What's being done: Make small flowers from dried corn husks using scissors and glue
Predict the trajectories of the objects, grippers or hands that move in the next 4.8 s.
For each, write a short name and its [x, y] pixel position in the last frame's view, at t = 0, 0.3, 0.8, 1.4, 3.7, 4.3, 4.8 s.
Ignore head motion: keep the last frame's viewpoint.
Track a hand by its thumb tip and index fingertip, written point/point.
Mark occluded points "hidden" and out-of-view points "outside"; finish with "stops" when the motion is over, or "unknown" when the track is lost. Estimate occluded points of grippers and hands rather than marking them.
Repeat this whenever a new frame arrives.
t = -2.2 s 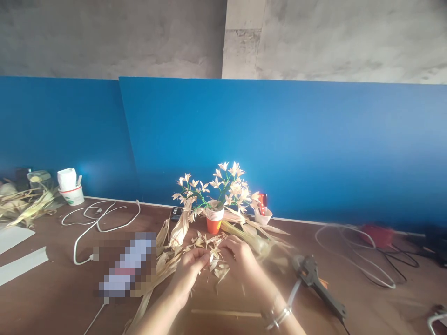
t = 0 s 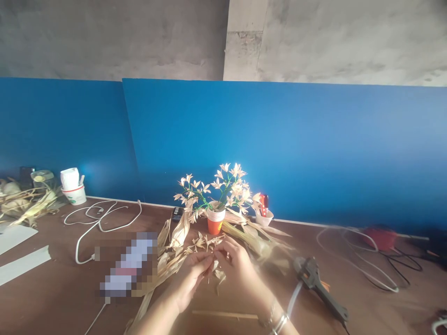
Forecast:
black hot glue gun: [316, 281] [316, 281] [316, 281] [316, 281] hidden hidden [245, 257]
small corn husk flower: [213, 255] [214, 255] [216, 254] [225, 263] [217, 268] [220, 270] [220, 271]
left hand: [215, 255]/[213, 269] [217, 256]/[218, 267] [217, 262]/[220, 258] [223, 267]/[224, 273] [220, 268]/[223, 276] [220, 273]/[226, 267] [228, 270]/[229, 278]
right hand: [219, 253]/[215, 259] [221, 255]/[224, 264] [221, 261]/[228, 271] [231, 262]/[236, 275] unknown

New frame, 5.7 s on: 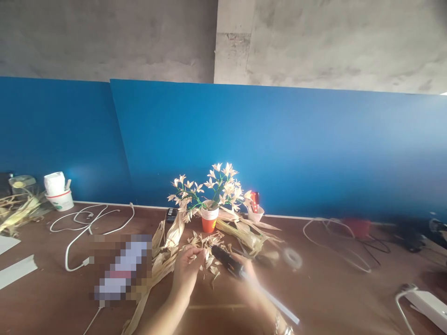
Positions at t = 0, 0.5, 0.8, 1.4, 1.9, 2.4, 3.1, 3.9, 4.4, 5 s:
black hot glue gun: [228, 262] [226, 264] [225, 264] [225, 263] [225, 263] [226, 263] [226, 263] [226, 264] [233, 251] [232, 248]
small corn husk flower: [207, 252] [207, 253] [207, 253] [207, 253] [206, 252] [207, 252] [206, 253] [206, 252] [224, 270] [224, 277]
left hand: [206, 248]/[206, 256] [208, 251]/[207, 255] [208, 251]/[207, 255] [208, 251]/[207, 255] [208, 251]/[207, 255] [208, 251]/[207, 255] [208, 251]/[207, 254] [208, 251]/[207, 255] [225, 275]/[222, 281] [227, 279]/[225, 283]
right hand: [220, 268]/[225, 270] [219, 267]/[219, 272] [220, 267]/[221, 273] [219, 266]/[221, 274] [219, 266]/[224, 275] [219, 268]/[225, 275] [220, 267]/[223, 276] [220, 270]/[225, 275] [241, 263]/[235, 251] [239, 266]/[233, 256]

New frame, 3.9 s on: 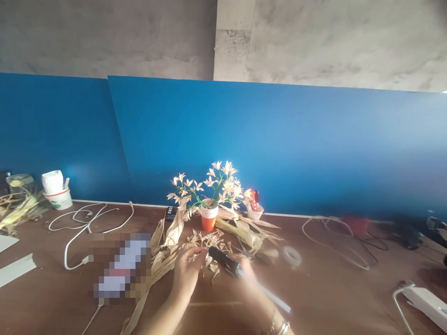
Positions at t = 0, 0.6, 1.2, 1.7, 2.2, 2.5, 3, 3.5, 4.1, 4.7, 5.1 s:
black hot glue gun: [226, 262] [232, 249] [232, 246] [237, 245] [225, 261] stops
small corn husk flower: [206, 250] [224, 268] [224, 275] [222, 262] [205, 251] stops
left hand: [208, 249]/[207, 253] [225, 273]/[221, 279] [227, 277]/[225, 281] [219, 262]/[217, 266] [205, 248]/[205, 252] stops
right hand: [219, 267]/[224, 273] [240, 261]/[235, 249] [238, 264]/[233, 254] [233, 257]/[232, 250] [216, 271]/[219, 270] [217, 273]/[217, 269] [218, 271]/[220, 271] [219, 274]/[221, 271] stops

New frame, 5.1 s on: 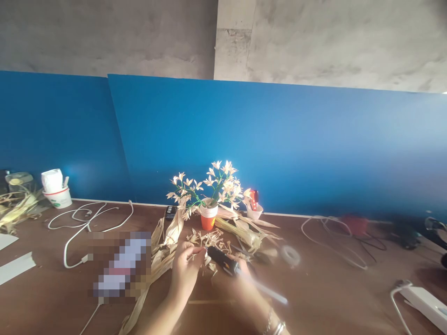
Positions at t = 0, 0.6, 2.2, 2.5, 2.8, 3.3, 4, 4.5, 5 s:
black hot glue gun: [224, 262] [224, 262] [272, 253] [286, 259] stops
left hand: [205, 249]/[205, 254] [205, 248]/[205, 253] [206, 246]/[205, 249] [203, 242]/[202, 246] [202, 242]/[201, 245] [203, 243]/[203, 246] [205, 244]/[205, 249] [205, 245]/[206, 251] [206, 245]/[208, 252]
right hand: [221, 274]/[222, 273] [220, 274]/[221, 271] [276, 265]/[270, 258] [293, 269]/[285, 256] [228, 259]/[221, 262] [209, 249]/[207, 250] [212, 241]/[214, 244] [210, 242]/[212, 248] [214, 245]/[206, 241]

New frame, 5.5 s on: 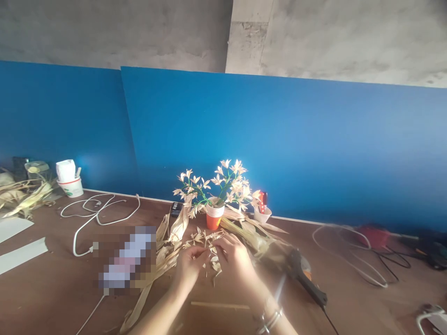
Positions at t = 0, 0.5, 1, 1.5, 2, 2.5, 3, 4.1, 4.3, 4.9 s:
small corn husk flower: [210, 247] [212, 250] [213, 250] [215, 247] [216, 250] [215, 248] [213, 249] [202, 236] [203, 236] [206, 239]
left hand: [210, 250]/[212, 255] [211, 252]/[214, 260] [213, 253]/[215, 261] [214, 249]/[215, 257] [220, 253]/[218, 259] [216, 250]/[214, 257] [214, 253]/[214, 259] [202, 238]/[200, 241] [203, 239]/[201, 242] [205, 242]/[204, 245]
right hand: [220, 248]/[211, 251] [220, 247]/[211, 249] [219, 247]/[211, 250] [222, 235]/[218, 238] [218, 237]/[220, 248] [219, 237]/[219, 242] [222, 249]/[218, 250] [229, 260]/[221, 263] [228, 261]/[219, 261] [217, 257]/[213, 259]

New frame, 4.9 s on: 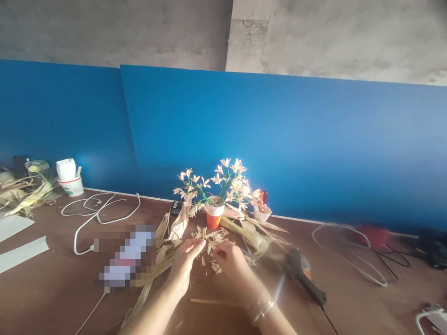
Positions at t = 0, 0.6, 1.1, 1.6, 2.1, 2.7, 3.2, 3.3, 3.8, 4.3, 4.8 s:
small corn husk flower: [206, 238] [211, 242] [212, 242] [212, 243] [212, 243] [211, 245] stops
left hand: [205, 241]/[204, 244] [210, 244]/[209, 251] [211, 246]/[206, 257] [210, 246]/[207, 255] [210, 248]/[208, 254] [211, 249]/[209, 258] [211, 250]/[208, 260] [211, 250]/[207, 261] [217, 252]/[213, 258] stops
right hand: [217, 256]/[213, 258] [220, 241]/[220, 239] [222, 243]/[214, 242] [218, 242]/[219, 237] [217, 239]/[222, 244] [217, 245]/[214, 248] [218, 246]/[213, 248] stops

